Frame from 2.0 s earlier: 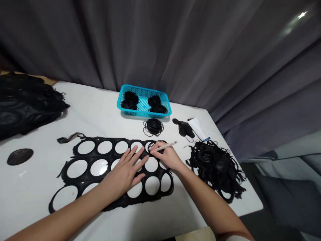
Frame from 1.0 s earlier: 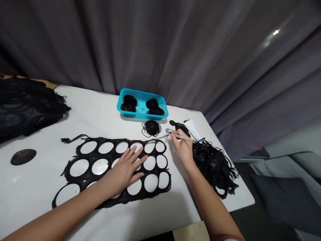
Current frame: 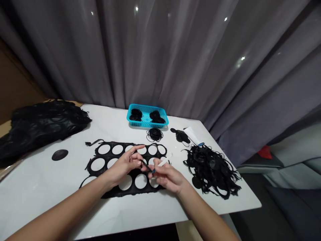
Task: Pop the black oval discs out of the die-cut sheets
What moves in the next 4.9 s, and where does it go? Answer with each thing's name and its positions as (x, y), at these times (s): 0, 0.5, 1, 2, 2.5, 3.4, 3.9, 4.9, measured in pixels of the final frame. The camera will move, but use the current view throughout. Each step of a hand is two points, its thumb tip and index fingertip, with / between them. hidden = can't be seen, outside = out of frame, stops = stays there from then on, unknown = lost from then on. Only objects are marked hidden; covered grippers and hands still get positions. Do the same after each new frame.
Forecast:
white pen-like craft tool: (161, 164) (162, 142) (151, 147) (174, 131) (156, 130) (138, 152) (147, 125) (124, 148)
bunch of thin black rings: (147, 167) (151, 145) (144, 144) (163, 135) (147, 134) (134, 145) (139, 132) (116, 150)
left hand: (143, 161)/(147, 147) (135, 160)/(138, 149) (135, 168)/(140, 157) (134, 167)/(139, 156) (125, 171)/(131, 156) (124, 172)/(129, 157) (121, 170)/(125, 156) (113, 172)/(116, 159)
right hand: (156, 167)/(159, 167) (151, 144)/(155, 146) (142, 152)/(143, 153) (164, 130)/(167, 132) (147, 133)/(151, 135) (129, 155)/(130, 158) (138, 128)/(141, 131) (115, 155)/(117, 157)

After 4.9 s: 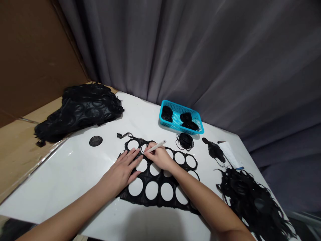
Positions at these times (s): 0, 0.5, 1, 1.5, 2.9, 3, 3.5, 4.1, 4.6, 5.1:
white pen-like craft tool: (155, 147) (177, 125) (145, 140) (142, 143) (137, 160) (137, 160) (136, 160) (155, 131) (154, 158) (151, 163)
bunch of thin black rings: (146, 148) (169, 126) (135, 142) (134, 142) (129, 159) (129, 159) (129, 159) (150, 126) (141, 163) (140, 164)
left hand: (140, 170)/(144, 156) (140, 170)/(143, 157) (130, 169)/(131, 155) (130, 168)/(131, 154) (123, 189)/(125, 174) (123, 189)/(125, 173) (122, 188)/(125, 173) (122, 188)/(126, 173) (137, 194)/(140, 177) (134, 195)/(140, 179)
right hand: (145, 153)/(148, 155) (167, 124)/(167, 127) (132, 147)/(137, 147) (131, 150)/(134, 151) (125, 168)/(129, 170) (125, 169)/(129, 171) (125, 169)/(128, 171) (146, 132)/(147, 139) (141, 165)/(146, 166) (139, 171)/(143, 173)

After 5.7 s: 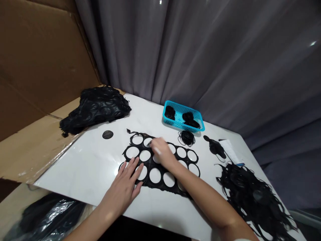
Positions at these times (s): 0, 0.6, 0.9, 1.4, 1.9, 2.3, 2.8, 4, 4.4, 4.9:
white pen-like craft tool: (155, 149) (178, 145) (181, 148) (178, 156) (170, 153) (168, 156) (163, 171) (168, 174) (166, 180) (185, 141)
bunch of thin black rings: (151, 143) (158, 155) (162, 157) (169, 161) (160, 156) (159, 157) (156, 157) (159, 170) (159, 171) (173, 146)
left hand: (141, 180)/(145, 165) (161, 159)/(159, 140) (163, 156)/(163, 140) (161, 152)/(161, 139) (149, 172)/(156, 166) (147, 174)/(156, 167) (146, 174)/(157, 166) (150, 200)/(155, 185) (149, 200)/(154, 185) (146, 203)/(154, 188)
right hand: (153, 145)/(153, 151) (162, 152)/(166, 154) (168, 154)/(170, 154) (175, 158)/(174, 158) (159, 159)/(162, 161) (158, 161)/(161, 164) (159, 162)/(159, 167) (156, 180)/(160, 184) (155, 183)/(157, 188) (173, 141)/(175, 146)

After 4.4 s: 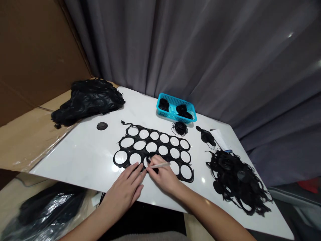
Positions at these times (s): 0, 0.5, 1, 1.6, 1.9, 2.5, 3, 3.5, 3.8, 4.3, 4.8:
white pen-like craft tool: (159, 165) (176, 130) (148, 157) (145, 160) (140, 171) (181, 139) (175, 161) (173, 160) (173, 161) (167, 179) (200, 131)
bunch of thin black rings: (151, 158) (165, 135) (138, 156) (136, 157) (134, 160) (169, 142) (166, 155) (165, 155) (165, 155) (162, 158) (179, 137)
left hand: (142, 184)/(148, 171) (140, 186)/(147, 173) (129, 183)/(134, 172) (128, 184)/(135, 171) (128, 183)/(133, 171) (138, 182)/(145, 173) (155, 180)/(159, 169) (154, 180)/(160, 171) (154, 180)/(160, 171) (153, 180)/(159, 171) (155, 175)/(161, 166)
right hand: (148, 168)/(150, 173) (164, 131)/(167, 135) (135, 162)/(141, 166) (134, 166)/(138, 169) (134, 171)/(134, 176) (169, 141)/(173, 146) (162, 165)/(167, 168) (161, 165)/(165, 168) (161, 165)/(164, 167) (164, 167)/(162, 169) (184, 134)/(187, 138)

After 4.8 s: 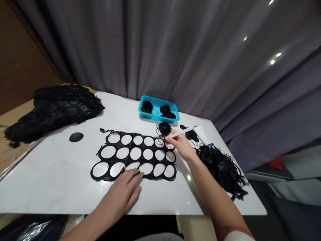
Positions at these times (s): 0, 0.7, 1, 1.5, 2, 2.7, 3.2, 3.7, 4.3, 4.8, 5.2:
white pen-like craft tool: (180, 133) (175, 158) (184, 130) (187, 132) (183, 138) (193, 194) (189, 198) (201, 195) (202, 158) (185, 158) (184, 158)
bunch of thin black rings: (161, 141) (160, 157) (165, 131) (164, 134) (166, 133) hidden hidden hidden hidden hidden hidden
left hand: (139, 184)/(145, 174) (158, 154)/(161, 142) (166, 125)/(164, 122) (160, 128)/(159, 124) (162, 130)/(162, 126) (114, 138)/(112, 140) (97, 166)/(93, 171) (89, 168)/(87, 167) (164, 174)/(171, 166) (166, 183)/(172, 168) (166, 183)/(172, 168)
right hand: (165, 137)/(169, 140) (168, 158)/(168, 160) (170, 127)/(172, 131) (174, 130)/(175, 135) (173, 135)/(174, 139) (180, 174)/(180, 181) (182, 180)/(182, 186) (185, 178)/(195, 182) (186, 152)/(187, 153) (174, 159)/(175, 162) (174, 160)/(176, 163)

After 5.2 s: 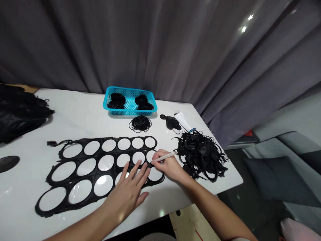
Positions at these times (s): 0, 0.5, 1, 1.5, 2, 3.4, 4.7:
white pen-like craft tool: (164, 157) (163, 168) (174, 132) (163, 140) (154, 139) (136, 141) (182, 122)
left hand: (148, 189)/(152, 171) (148, 190)/(153, 170) (148, 185)/(153, 168) (146, 169)/(150, 155) (138, 171)/(138, 157) (122, 169)/(123, 155) (120, 168)/(122, 156)
right hand: (153, 161)/(155, 164) (152, 167)/(154, 170) (169, 130)/(167, 133) (152, 144)/(153, 145) (142, 144)/(144, 145) (125, 148)/(130, 149) (171, 121)/(172, 125)

